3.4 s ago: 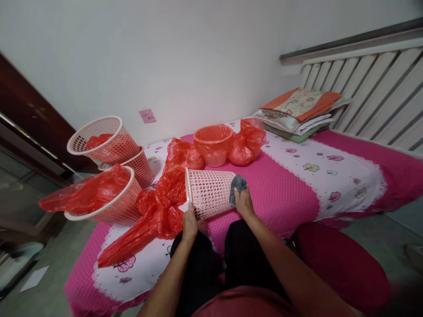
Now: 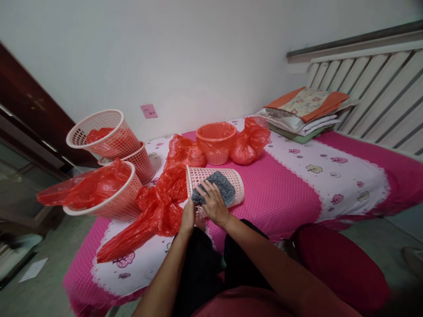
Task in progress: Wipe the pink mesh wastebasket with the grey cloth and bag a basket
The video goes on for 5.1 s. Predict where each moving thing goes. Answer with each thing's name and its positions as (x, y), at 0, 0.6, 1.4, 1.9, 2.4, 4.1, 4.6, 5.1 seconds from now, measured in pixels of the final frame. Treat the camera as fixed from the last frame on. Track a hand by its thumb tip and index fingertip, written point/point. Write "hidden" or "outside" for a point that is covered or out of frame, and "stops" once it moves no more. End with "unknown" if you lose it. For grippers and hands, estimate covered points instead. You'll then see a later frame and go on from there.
grey cloth: (216, 188) (235, 185) (259, 191) (211, 196) (216, 191) (208, 186) (218, 185) (237, 184)
left hand: (192, 194)/(200, 194) (198, 206)/(204, 208) (197, 199)/(202, 206) unknown
right hand: (202, 202)/(195, 187) (224, 183)/(226, 173) (260, 185)/(257, 190) (200, 213)/(192, 196) (209, 205)/(200, 187) (199, 205)/(190, 187) (214, 201)/(205, 184) (231, 194)/(228, 177)

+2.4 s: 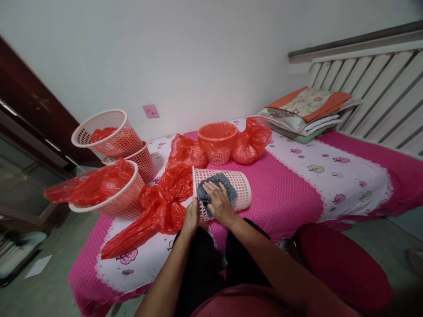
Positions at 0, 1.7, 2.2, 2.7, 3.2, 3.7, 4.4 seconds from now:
grey cloth: (217, 190) (209, 185) (220, 184) (239, 183) (230, 182) (209, 188) (237, 185)
right hand: (211, 204)/(201, 185) (200, 204)/(192, 186) (215, 200)/(206, 183) (233, 193)/(229, 176) (222, 184)/(219, 173) (204, 207)/(194, 192) (231, 196)/(229, 180)

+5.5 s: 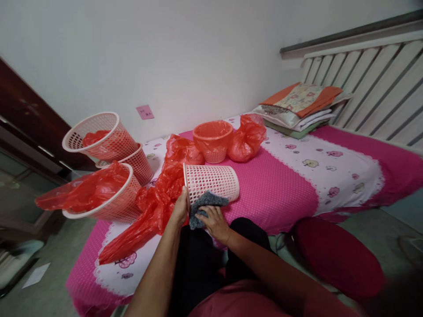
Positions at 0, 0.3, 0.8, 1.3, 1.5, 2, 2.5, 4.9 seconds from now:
pink mesh wastebasket: (210, 185) (209, 186) (210, 187) (211, 188) (210, 191) (215, 191) (228, 193) (218, 177)
grey cloth: (207, 206) (225, 204) (246, 196) (253, 199) (240, 190) (241, 182) (265, 190) (250, 187)
left hand: (186, 184)/(199, 187) (185, 185)/(198, 188) (186, 188)/(198, 191) (190, 193)/(201, 201) (200, 199)/(207, 205) (240, 222)/(241, 215) (215, 221)/(213, 214) unknown
right hand: (203, 221)/(195, 215) (221, 214)/(213, 210) (244, 203)/(240, 198) (255, 187)/(254, 187) (241, 179)/(240, 179) (230, 187)/(237, 176) (252, 187)/(256, 188) (244, 178)/(244, 180)

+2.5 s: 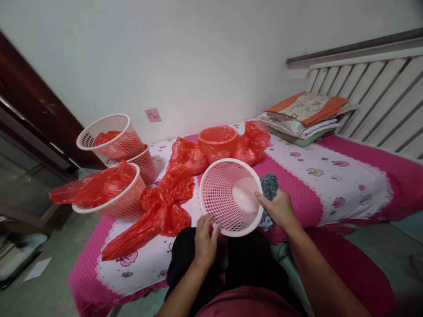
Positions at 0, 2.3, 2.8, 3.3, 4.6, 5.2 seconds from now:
pink mesh wastebasket: (231, 196) (222, 180) (221, 180) (219, 181) (212, 193) (213, 194)
grey cloth: (268, 195) (254, 192) (252, 191) (250, 192) (262, 217) (268, 204)
right hand: (256, 192)/(260, 193) (248, 182)/(248, 185) (246, 181)/(247, 183) (244, 182)/(245, 186) (265, 209)/(264, 208) (270, 197)/(270, 192)

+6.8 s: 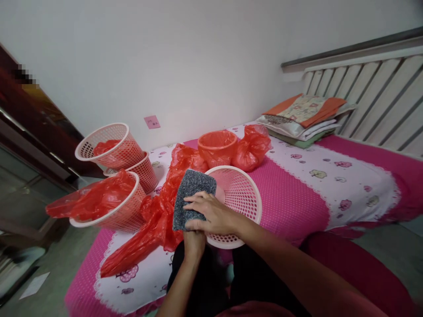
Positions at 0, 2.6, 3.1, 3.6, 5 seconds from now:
grey cloth: (194, 196) (202, 198) (200, 206) (195, 187) (222, 176)
left hand: (204, 214)/(196, 200) (208, 221)/(208, 215) (211, 222)/(205, 210) (207, 222)/(206, 221) (201, 220)/(201, 221)
right hand: (189, 224)/(182, 210) (193, 212)/(189, 199) (192, 210)/(190, 202) (193, 173)/(197, 166) (206, 181)/(204, 180)

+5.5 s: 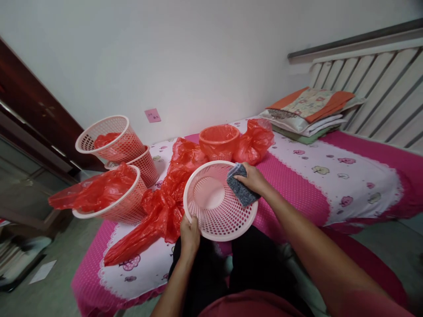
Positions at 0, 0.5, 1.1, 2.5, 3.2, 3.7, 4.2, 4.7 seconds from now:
pink mesh wastebasket: (220, 200) (218, 197) (215, 194) (214, 202) (220, 202) (224, 205) (226, 207) (227, 209)
grey cloth: (243, 185) (243, 195) (239, 204) (251, 201) (262, 204) (235, 204) (219, 198) (209, 194)
right hand: (235, 176)/(237, 169) (247, 183)/(244, 184) (242, 200)/(243, 197) (259, 191)/(252, 193) (268, 204)/(262, 197) (234, 201)/(232, 196) unknown

